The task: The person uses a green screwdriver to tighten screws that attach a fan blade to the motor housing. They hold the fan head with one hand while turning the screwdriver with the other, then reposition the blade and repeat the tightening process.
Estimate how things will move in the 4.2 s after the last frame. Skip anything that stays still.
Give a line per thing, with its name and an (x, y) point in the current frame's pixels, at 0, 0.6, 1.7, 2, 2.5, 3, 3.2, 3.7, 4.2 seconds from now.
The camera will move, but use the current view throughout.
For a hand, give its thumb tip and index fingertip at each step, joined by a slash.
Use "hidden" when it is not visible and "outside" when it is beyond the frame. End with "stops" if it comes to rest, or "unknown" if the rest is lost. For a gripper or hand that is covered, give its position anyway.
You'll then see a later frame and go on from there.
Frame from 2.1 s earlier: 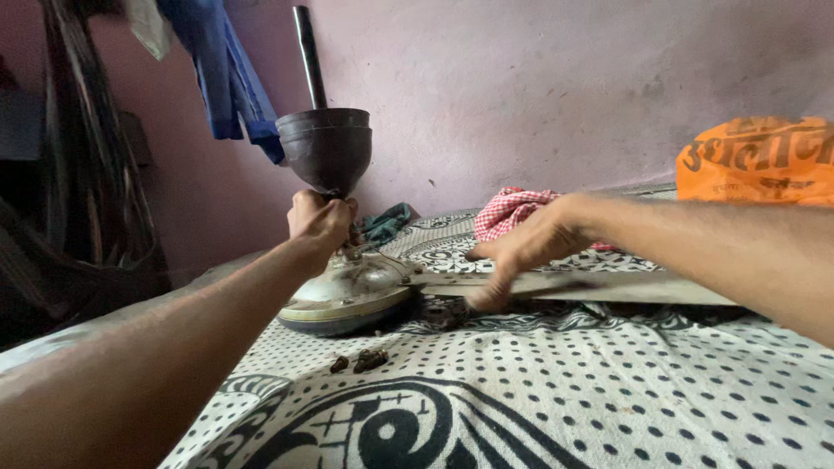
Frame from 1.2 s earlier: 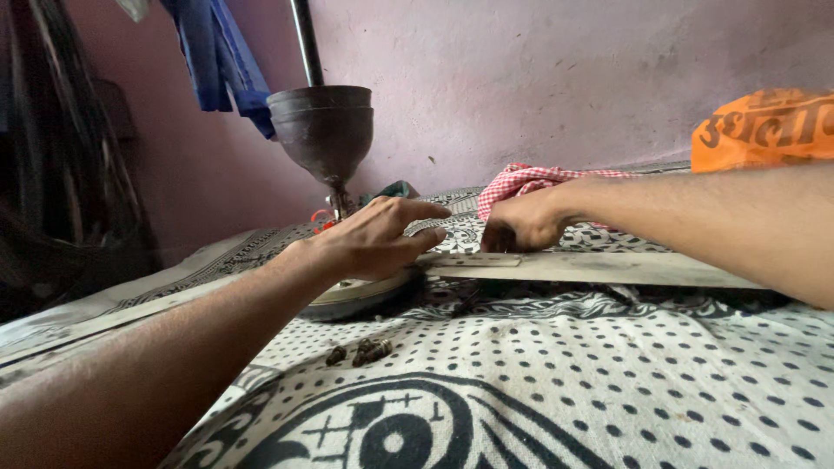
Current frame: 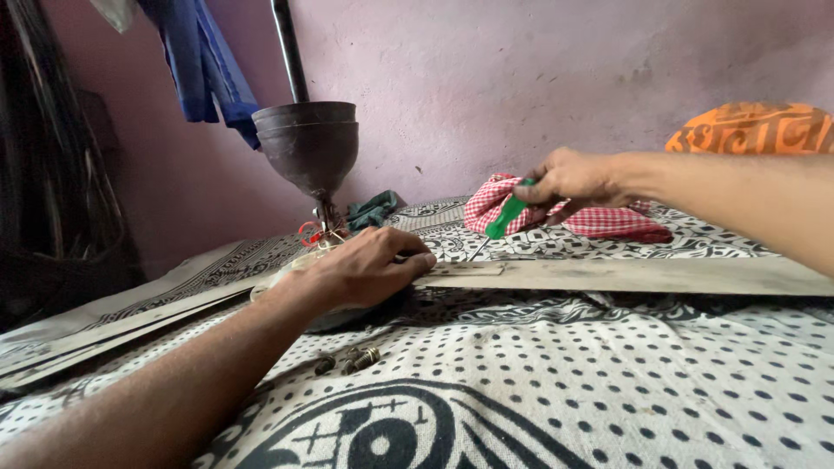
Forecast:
green screwdriver: (503, 219) (434, 162) (404, 180) (400, 181) (400, 192) (408, 186) (407, 182) (406, 184) (399, 186)
left hand: (430, 261)/(426, 258) (360, 267)/(370, 260) (371, 279)/(378, 269) stops
right hand: (518, 196)/(519, 209) (430, 124)/(431, 114) (385, 150)/(393, 109) (379, 154)/(385, 111) (375, 171)/(369, 130) (391, 153)/(388, 118) (392, 146)/(390, 114) (388, 152)/(388, 115) (377, 158)/(382, 117)

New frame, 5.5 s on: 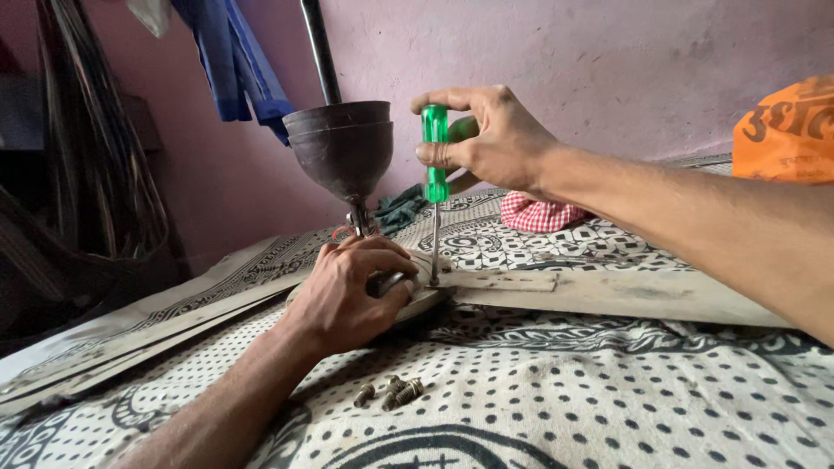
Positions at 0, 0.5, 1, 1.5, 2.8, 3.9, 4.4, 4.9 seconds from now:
green screwdriver: (437, 189) (432, 189) (429, 193) (432, 192) (423, 195) (419, 194) stops
right hand: (416, 159)/(410, 111) (407, 161)/(408, 109) (410, 162)/(409, 98) (414, 163)/(417, 111) (401, 162)/(395, 108) (385, 179)/(397, 123) (374, 162)/(385, 119) (396, 159)/(385, 110)

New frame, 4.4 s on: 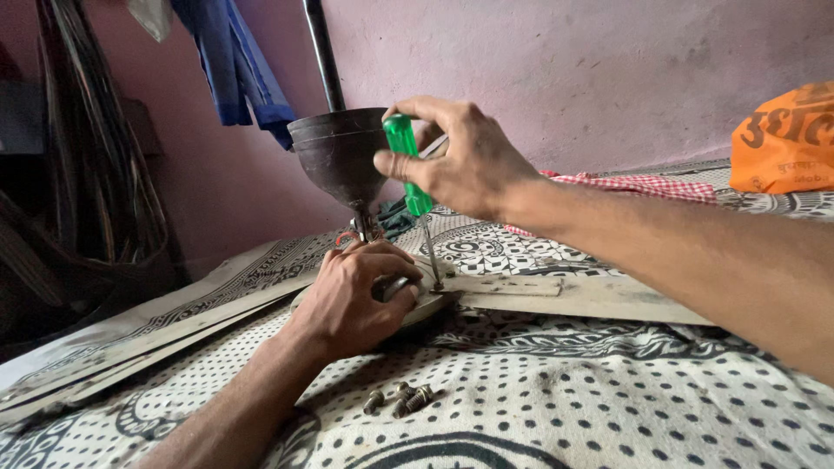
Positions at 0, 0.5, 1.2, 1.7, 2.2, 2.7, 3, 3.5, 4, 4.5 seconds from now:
right hand: (380, 166)/(391, 123) (402, 162)/(391, 114) (392, 174)/(395, 121) (400, 166)/(397, 120) (392, 157)/(385, 110) (395, 160)/(392, 120) (396, 154)/(395, 113) (390, 166)/(411, 115) (386, 170)/(406, 125) (405, 157)/(412, 126)

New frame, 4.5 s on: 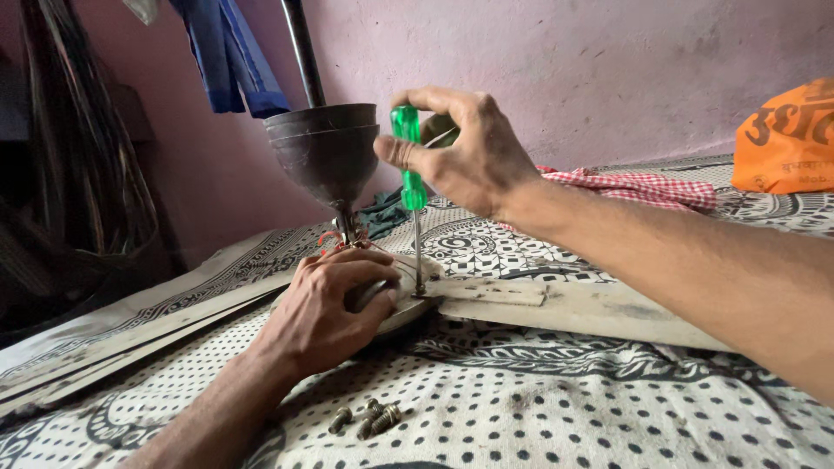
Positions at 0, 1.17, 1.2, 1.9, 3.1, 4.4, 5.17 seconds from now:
left hand: (388, 302)/(393, 283) (399, 300)/(397, 275) (399, 300)/(397, 274) (402, 297)/(398, 274) (370, 207)/(367, 220) (333, 62)/(334, 92) (329, 63)/(329, 85)
right hand: (390, 153)/(398, 120) (392, 156)/(394, 108) (392, 157)/(393, 107) (386, 154)/(381, 105) (373, 169)/(385, 110) (372, 175)/(392, 118) (383, 166)/(398, 115)

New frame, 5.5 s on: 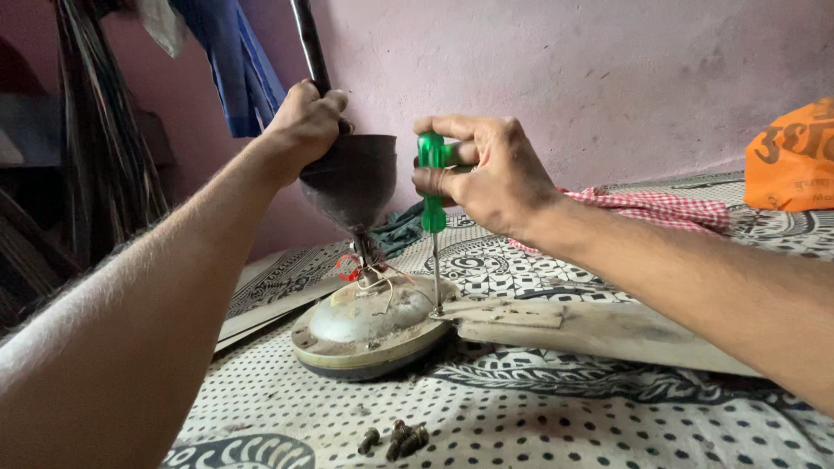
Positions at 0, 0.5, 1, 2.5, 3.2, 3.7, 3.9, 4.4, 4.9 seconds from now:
right hand: (417, 179)/(415, 132) (405, 172)/(398, 138) (410, 163)/(411, 138) (402, 176)/(394, 141) (389, 179)/(393, 153) (392, 181)/(396, 139) (395, 186)/(400, 138) (389, 186)/(404, 138) (405, 179)/(409, 140)

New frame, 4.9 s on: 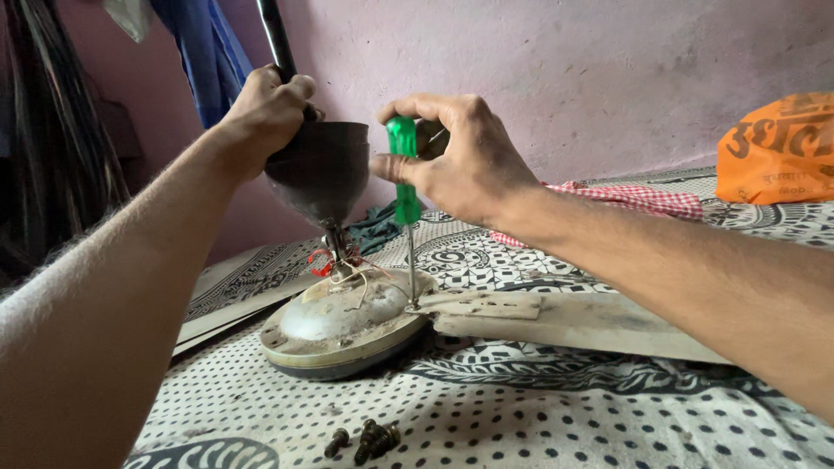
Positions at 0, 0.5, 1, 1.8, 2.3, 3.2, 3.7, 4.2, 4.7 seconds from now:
green screwdriver: (408, 208) (406, 207) (404, 204) (394, 206) (398, 205) (399, 205) (402, 204) (400, 203) (388, 205)
right hand: (381, 169)/(385, 128) (378, 170)/(379, 132) (379, 170)/(382, 125) (377, 165)/(364, 120) (379, 156)/(372, 116) (357, 169)/(365, 118) (376, 168)/(371, 115) (381, 171)/(373, 110) (365, 174)/(342, 110)

